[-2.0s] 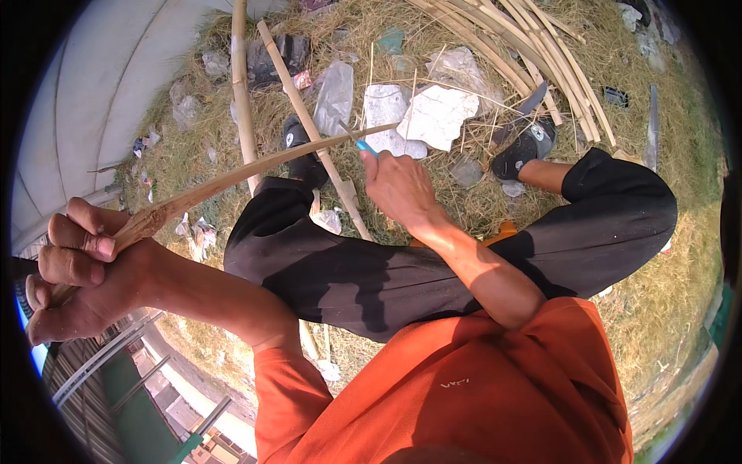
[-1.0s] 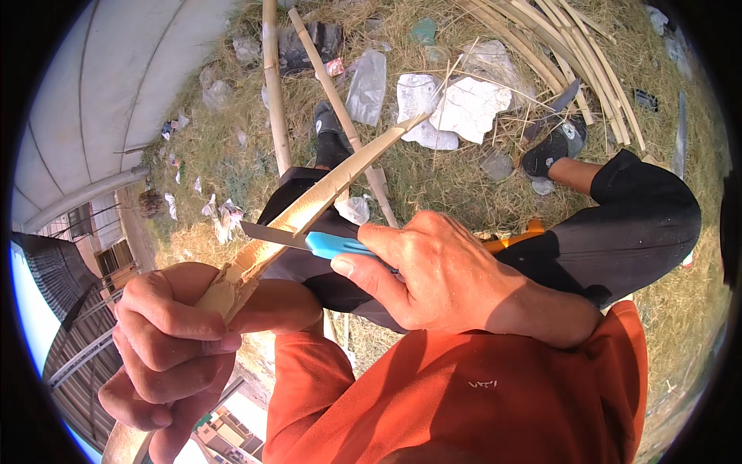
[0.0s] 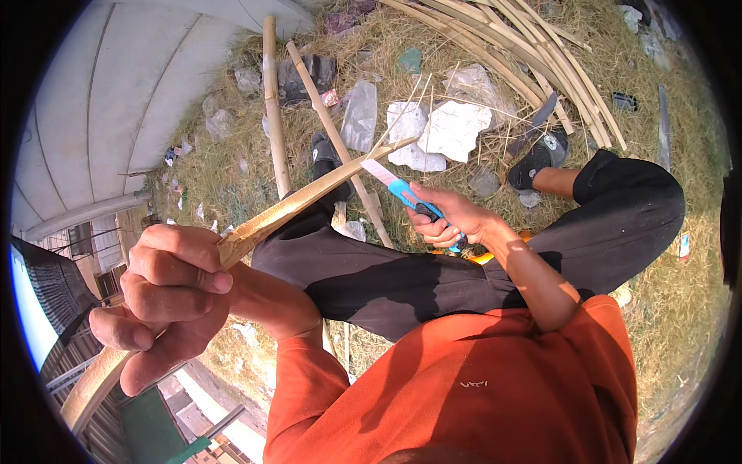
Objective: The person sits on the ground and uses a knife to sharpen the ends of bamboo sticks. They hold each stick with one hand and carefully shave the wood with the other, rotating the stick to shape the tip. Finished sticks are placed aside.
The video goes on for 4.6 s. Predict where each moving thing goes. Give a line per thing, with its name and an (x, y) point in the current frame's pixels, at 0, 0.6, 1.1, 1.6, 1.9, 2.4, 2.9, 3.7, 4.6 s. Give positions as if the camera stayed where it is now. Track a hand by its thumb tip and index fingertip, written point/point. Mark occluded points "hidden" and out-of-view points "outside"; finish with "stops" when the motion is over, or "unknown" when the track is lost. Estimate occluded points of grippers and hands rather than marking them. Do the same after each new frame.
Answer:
flat bamboo strip: (249, 234) (236, 197) (217, 219) (216, 226) (231, 234) (225, 237) (229, 235) (244, 246) (249, 224)
blue utility knife: (406, 194) (477, 166) (287, 221) (288, 225) (340, 222) (291, 243) (336, 234) (368, 210) (357, 196)
left hand: (141, 395)/(143, 337) (90, 330)/(100, 269) (104, 333)/(117, 277) (122, 356)/(125, 298) (132, 367)/(139, 310) (132, 375)/(135, 318) (139, 383)/(143, 324) (168, 418)/(166, 361) (132, 371)/(137, 316)
right hand: (413, 183)/(427, 221) (467, 168)/(479, 184) (298, 233)/(333, 248) (299, 243)/(336, 259) (361, 222)/(391, 237) (303, 260)/(340, 275) (349, 246)/(377, 260) (371, 234)/(400, 243) (362, 203)/(393, 212)

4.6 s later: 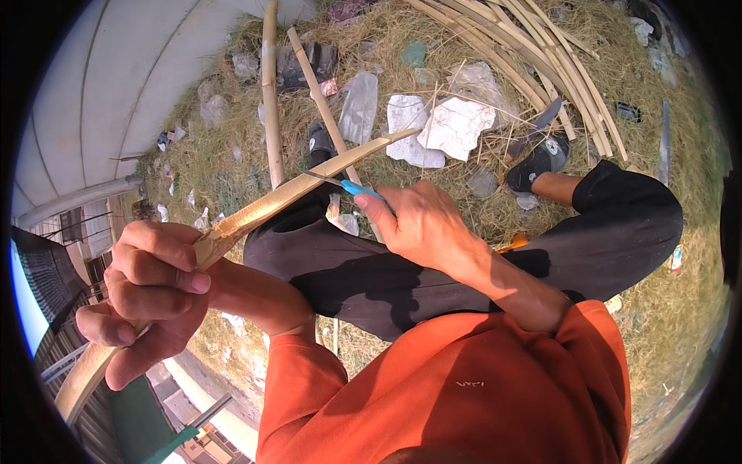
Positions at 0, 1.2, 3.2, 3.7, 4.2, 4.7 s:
flat bamboo strip: (241, 223) (253, 56) hidden (258, 110) (268, 152) (271, 164)
blue utility knife: (357, 191) (403, 121) (418, 150) (391, 123) (422, 138) (438, 183)
right hand: (362, 200)/(394, 210) (409, 125)/(420, 152) (418, 129)/(420, 162) (392, 128)/(415, 150) (423, 150)/(430, 179) (438, 190)/(452, 196)

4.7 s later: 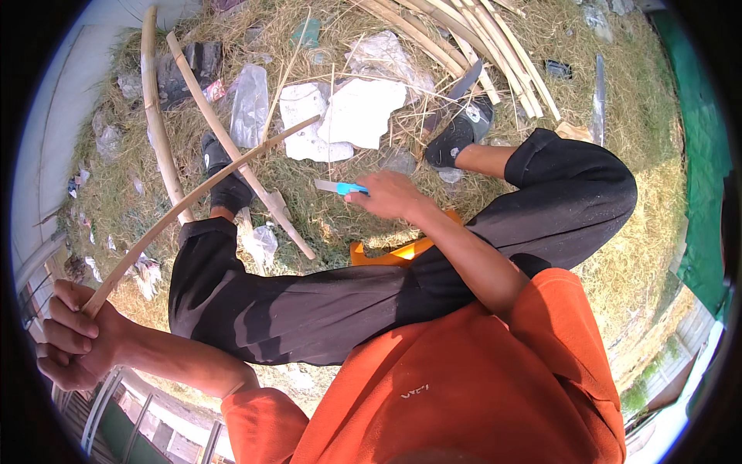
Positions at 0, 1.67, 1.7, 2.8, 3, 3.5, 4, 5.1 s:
flat bamboo strip: (156, 230) (96, 236) (99, 236) (102, 201) (108, 207) (114, 203) (124, 188) hidden
blue utility knife: (348, 188) hidden hidden (393, 261) stops
machete with wooden handle: (457, 90) (298, 146) (292, 146) (300, 123) (273, 121) (348, 129) (345, 135) (357, 128)
right hand: (349, 191)/(367, 191) (343, 193)/(352, 191) (340, 192)/(349, 189) (344, 159)/(351, 155) (332, 175)/(338, 168) (367, 147)/(364, 163) (367, 157)/(377, 159) (389, 160)/(398, 158)

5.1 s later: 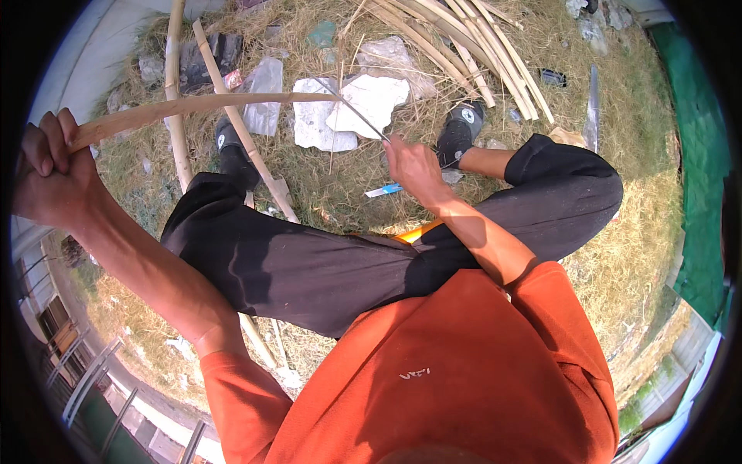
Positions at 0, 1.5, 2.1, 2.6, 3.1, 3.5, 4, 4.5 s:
flat bamboo strip: hidden hidden (219, 155) (244, 161) (240, 145) (230, 137) (214, 123) (209, 112)
blue utility knife: (390, 189) (388, 186) (378, 114) (360, 118) (391, 81) (404, 78) (415, 68) (438, 67)
machete with wooden handle: (362, 117) (459, 81) stops
right hand: (389, 145)/(398, 145) (405, 188)/(399, 177) (391, 171)/(392, 163) (359, 178)/(352, 141) (368, 142)/(364, 123) (366, 135)/(364, 121) (369, 111)/(364, 107) (387, 107)/(381, 110)

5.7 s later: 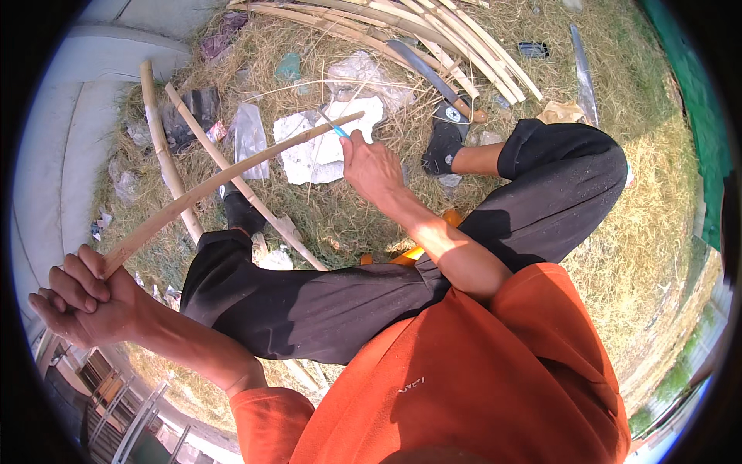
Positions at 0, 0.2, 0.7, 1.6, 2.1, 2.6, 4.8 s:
flat bamboo strip: (185, 202) (188, 211) (191, 203) (193, 218) (181, 233) (200, 221) hidden
blue utility knife: (341, 132) (365, 136) (357, 131) (361, 124) (360, 114) (366, 131) (366, 112)
left hand: (40, 296)/(73, 316) (43, 314)/(82, 332) (40, 307)/(75, 330) (49, 330)/(89, 342) (56, 327)/(91, 337) (62, 351)/(94, 356) unknown
right hand: (352, 145)/(364, 151) (376, 143)/(382, 153) (356, 140)/(366, 149) (365, 136)/(375, 139) (365, 124)/(365, 138) (369, 141)/(378, 144) (372, 118)/(372, 138)

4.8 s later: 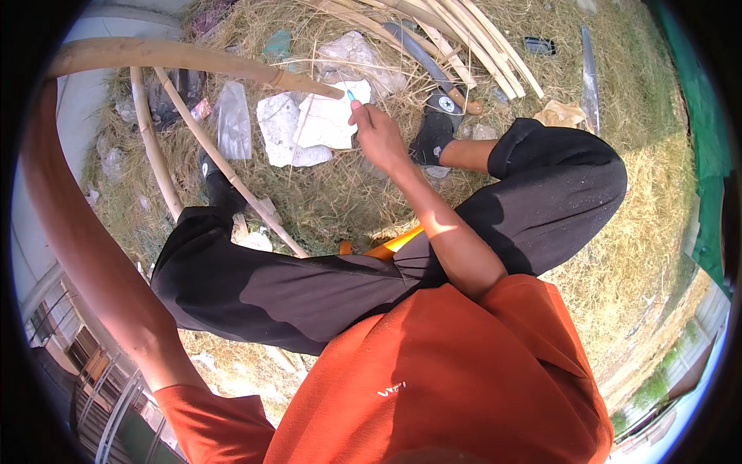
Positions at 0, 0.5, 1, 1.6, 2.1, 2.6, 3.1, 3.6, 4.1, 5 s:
flat bamboo strip: hidden hidden (171, 187) (198, 211) (165, 192) (165, 176) (166, 160) (165, 162) (164, 169) (143, 145)
blue utility knife: (350, 96) (345, 100) (334, 126) (358, 118) (311, 122) (327, 116) (313, 117) (353, 113) (354, 114) (306, 106)
right hand: (356, 104)/(355, 124) (350, 109)/(348, 125) (336, 132)/(348, 151) (355, 123)/(368, 134) (319, 124)/(329, 156) (333, 117)/(342, 142) (328, 118)/(337, 142) (357, 115)/(365, 133) (356, 114)/(359, 140) (308, 113)/(317, 143)

